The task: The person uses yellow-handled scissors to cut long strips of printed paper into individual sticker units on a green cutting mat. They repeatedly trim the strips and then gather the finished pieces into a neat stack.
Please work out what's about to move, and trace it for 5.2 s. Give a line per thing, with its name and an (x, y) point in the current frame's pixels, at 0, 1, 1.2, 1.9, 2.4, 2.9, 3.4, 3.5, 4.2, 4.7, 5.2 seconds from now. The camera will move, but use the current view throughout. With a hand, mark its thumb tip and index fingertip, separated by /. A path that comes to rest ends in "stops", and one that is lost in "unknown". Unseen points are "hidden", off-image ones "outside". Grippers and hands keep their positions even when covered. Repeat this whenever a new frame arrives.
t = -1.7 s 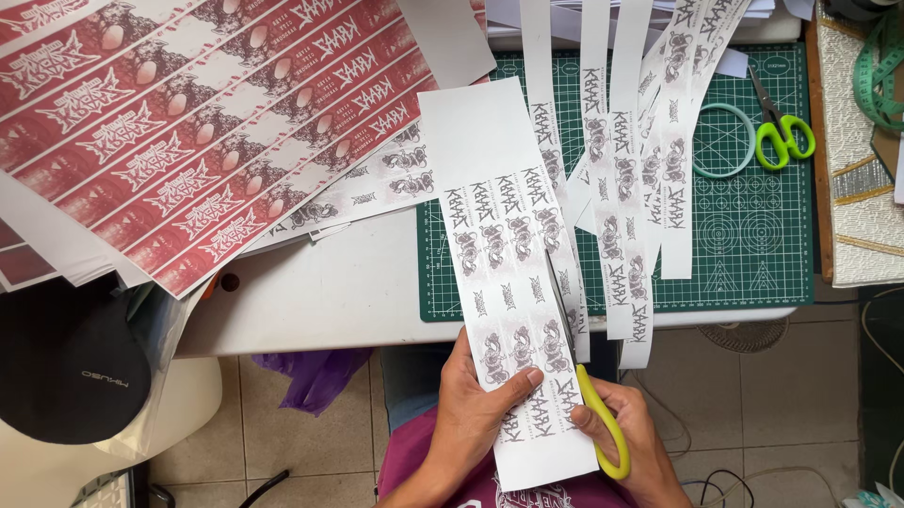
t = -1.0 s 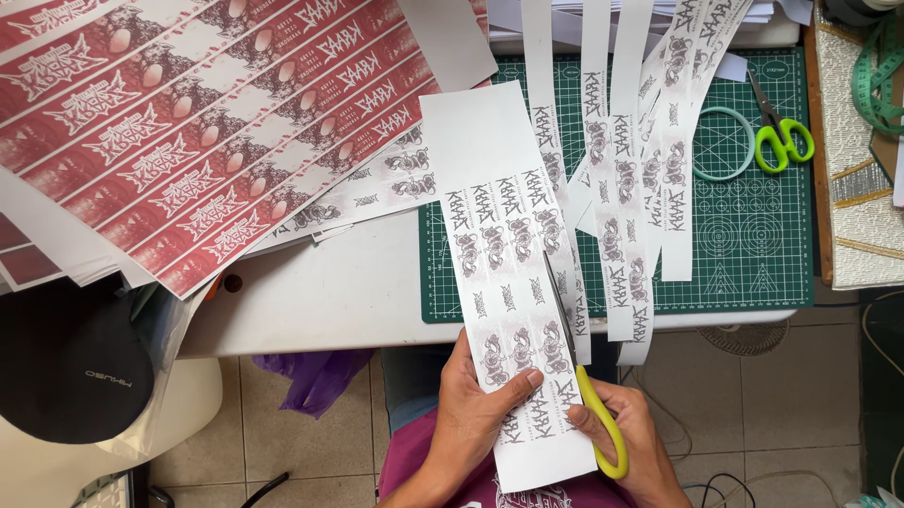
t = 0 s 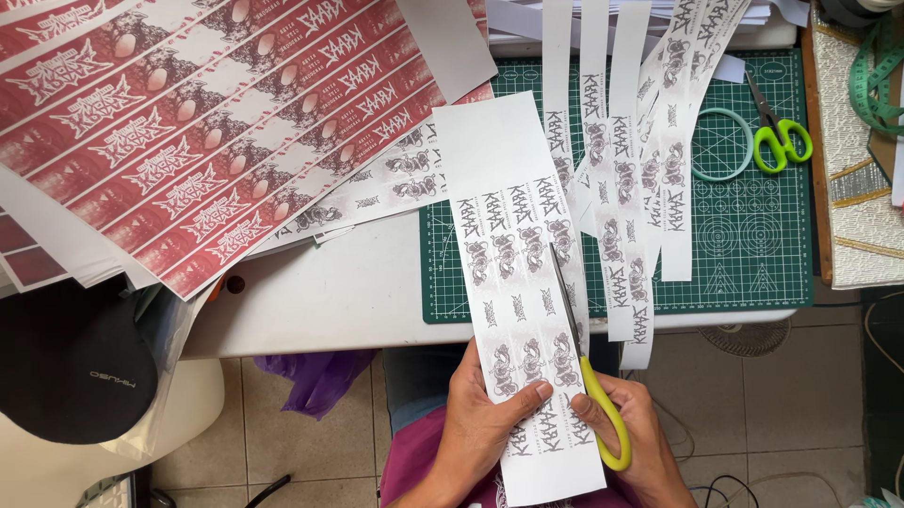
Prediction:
yellow-handled scissors: (585, 364) (585, 357) (584, 356) (586, 350) (586, 349) (587, 341) (586, 342) (586, 341) (588, 331) stops
white paper sheet with black printed columns: (518, 299) (520, 306) (520, 305) (526, 311) (525, 310) (530, 315) (529, 315) (529, 315) (534, 320) stops
left hand: (548, 384)/(520, 335) (552, 394)/(525, 342) (551, 392)/(525, 342) (556, 396)/(529, 345) (554, 396)/(528, 346) (560, 402)/(532, 347) (558, 404)/(530, 349) (558, 404)/(530, 349) (562, 411)/(533, 352) (562, 410)/(532, 351) (485, 351)/(526, 348)
right hand: (572, 393)/(551, 388) (572, 384)/(549, 382) (573, 384)/(550, 381) (573, 374)/(550, 380) (574, 376)/(553, 380) (579, 369)/(554, 369) (576, 370)/(554, 372) (576, 370)/(554, 372) (580, 357)/(553, 360) (580, 356)/(554, 362) (582, 366)/(556, 361)

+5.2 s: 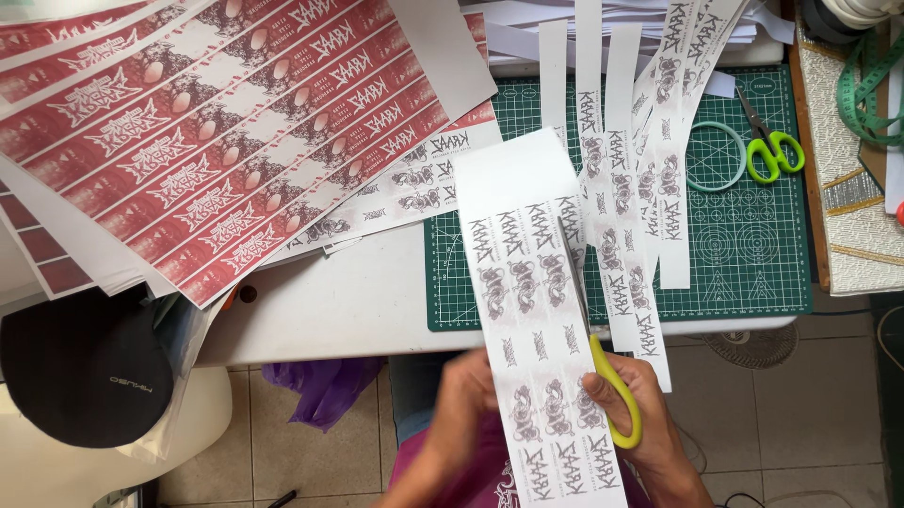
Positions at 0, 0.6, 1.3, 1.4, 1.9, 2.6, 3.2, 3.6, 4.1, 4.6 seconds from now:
yellow-handled scissors: (595, 343) (581, 354) (580, 352) (579, 352) (578, 352) (580, 351) (581, 350) stops
white paper sheet with black printed columns: (538, 332) (523, 339) (522, 345) (521, 344) (522, 344) (526, 346) (526, 346) (526, 344) (533, 348) (534, 349)
left hand: (489, 359)/(530, 357) (503, 278)/(485, 236) (502, 290)/(481, 243) (502, 290)/(481, 243) (503, 292)/(480, 243) (504, 296)/(481, 247) (504, 297)/(481, 248) (504, 297)/(483, 248) (514, 305)/(493, 261) (515, 307)/(496, 262)
right hand: (585, 374)/(560, 370) (577, 391)/(547, 373) (575, 386)/(548, 378) (578, 389)/(548, 377) (578, 388)/(547, 378) (577, 385)/(548, 375) (572, 385)/(553, 372) (571, 383)/(553, 365) (577, 378)/(555, 368) (577, 377)/(554, 371)

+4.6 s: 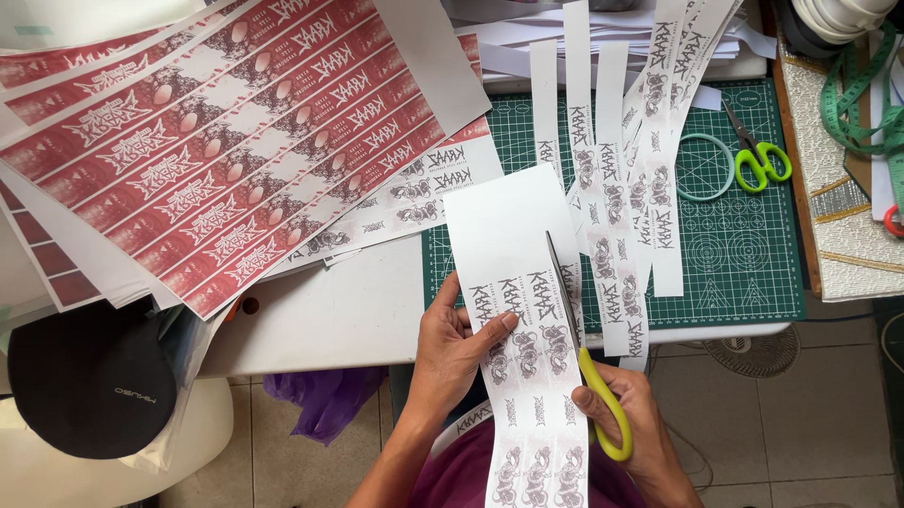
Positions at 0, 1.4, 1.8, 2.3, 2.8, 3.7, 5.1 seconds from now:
yellow-handled scissors: (583, 354) (587, 347) (590, 339) (587, 333) (586, 325) (581, 285) (559, 130)
white paper sheet with black printed columns: (531, 358) (536, 361) (538, 362) (535, 360) (537, 363) (531, 341) (508, 229)
left hand: (512, 316)/(493, 272) (519, 325)/(502, 283) (524, 332)/(503, 283) (523, 329)/(506, 286) (524, 333)/(505, 284) (526, 322)/(506, 275) (498, 177)/(471, 130)
right hand: (575, 386)/(553, 381) (582, 380)/(557, 380) (588, 372)/(560, 373) (581, 364)/(560, 375) (582, 358)/(558, 361) (581, 313)/(559, 340) (551, 155)/(544, 197)

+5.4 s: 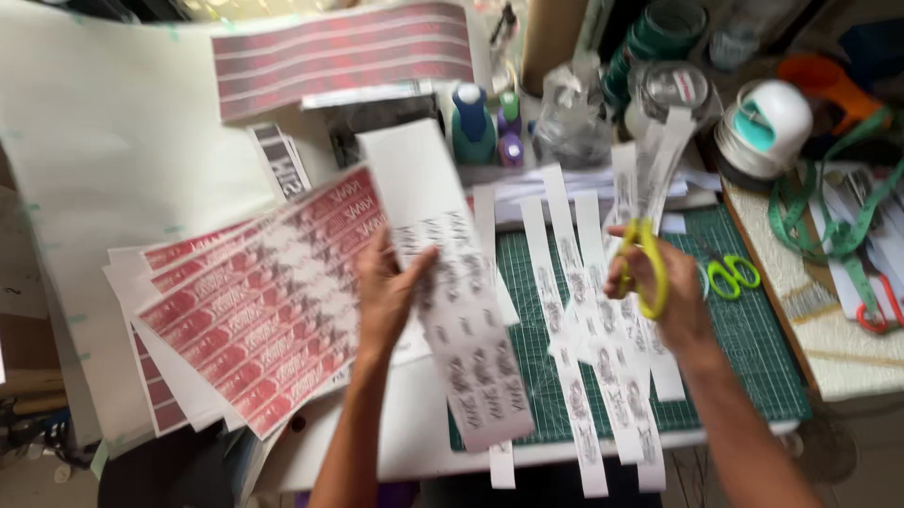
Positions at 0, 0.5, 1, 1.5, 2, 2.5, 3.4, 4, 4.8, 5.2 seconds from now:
yellow-handled scissors: (643, 233) (563, 333) (539, 334) (560, 336) (634, 500) (613, 500) (615, 496) stops
white paper sheet with black printed columns: (452, 286) (453, 261) (457, 274) (473, 282) (482, 295) (498, 312) stops
left hand: (430, 246)/(417, 218) (440, 225)/(435, 206) (433, 244)/(371, 205) (486, 394)/(507, 384) (526, 396)/(524, 376) (551, 419)/(544, 392) stops
right hand: (633, 248)/(610, 230) (541, 372)/(541, 317) (517, 368)/(517, 340) (541, 376)/(540, 345) outside outside/(589, 502) outside/(594, 503) outside/(597, 504) stops

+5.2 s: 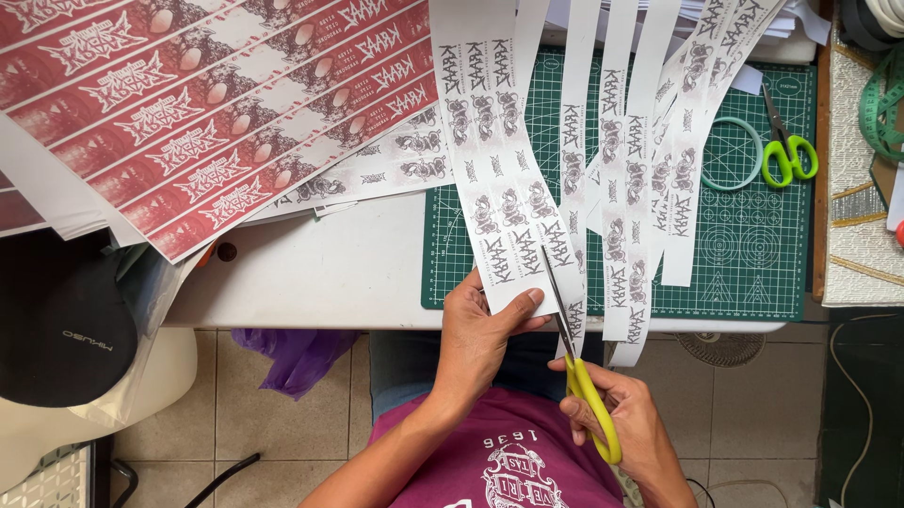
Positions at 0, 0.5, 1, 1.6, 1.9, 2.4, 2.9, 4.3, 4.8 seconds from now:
white paper sheet with black printed columns: (496, 161) (495, 161) (503, 164) (510, 176) (509, 176) (511, 178) (513, 180) (520, 200) (520, 199)
left hand: (535, 291)/(533, 264) (536, 291)/(533, 266) (540, 299)/(534, 277) (550, 315)/(545, 298) (547, 316)/(543, 300) (549, 322)/(547, 315) (540, 263)/(538, 246) (549, 289)/(550, 275) (547, 290)/(549, 274)
right hand: (556, 401)/(552, 367) (556, 399)/(553, 367) (558, 395)/(552, 368) (560, 394)/(552, 367) (559, 394)/(552, 366) (562, 396)/(554, 370) (568, 413)/(559, 376) (566, 407)/(560, 406) (566, 407)/(559, 408)

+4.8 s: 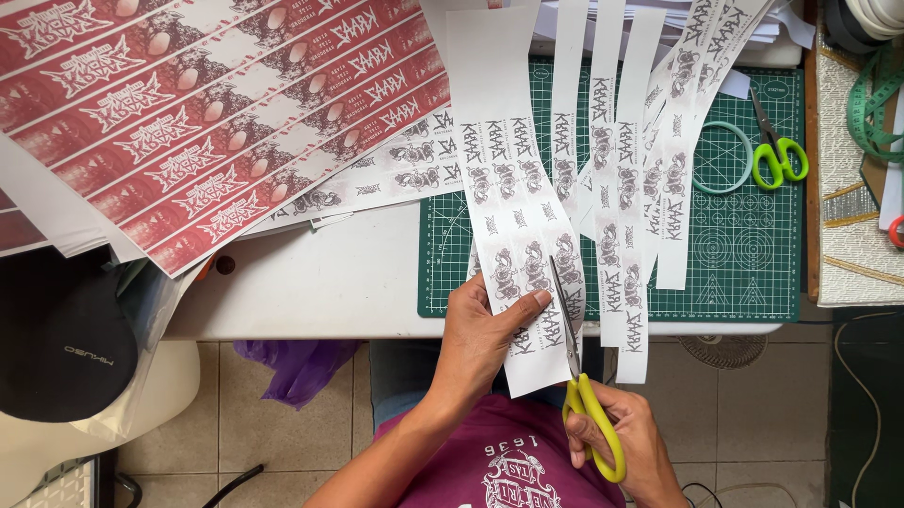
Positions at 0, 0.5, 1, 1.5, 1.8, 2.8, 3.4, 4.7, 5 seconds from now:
white paper sheet with black printed columns: (514, 206) (516, 206) (519, 216) (539, 242) (533, 248) (531, 246) (530, 247) (543, 265) (544, 266)
left hand: (544, 295)/(545, 280) (535, 288)/(538, 279) (519, 257)/(527, 250) (546, 298)/(536, 265) (546, 301)/(531, 271) (545, 305)/(525, 255) (546, 306)/(522, 250) (552, 326)/(534, 270) (554, 328)/(536, 274)
right hand: (566, 412)/(559, 414) (564, 412)/(561, 416) (566, 422)/(556, 406) (569, 416)/(557, 402) (572, 422)/(554, 398) (573, 418)/(552, 398) (570, 414)/(554, 390) stops

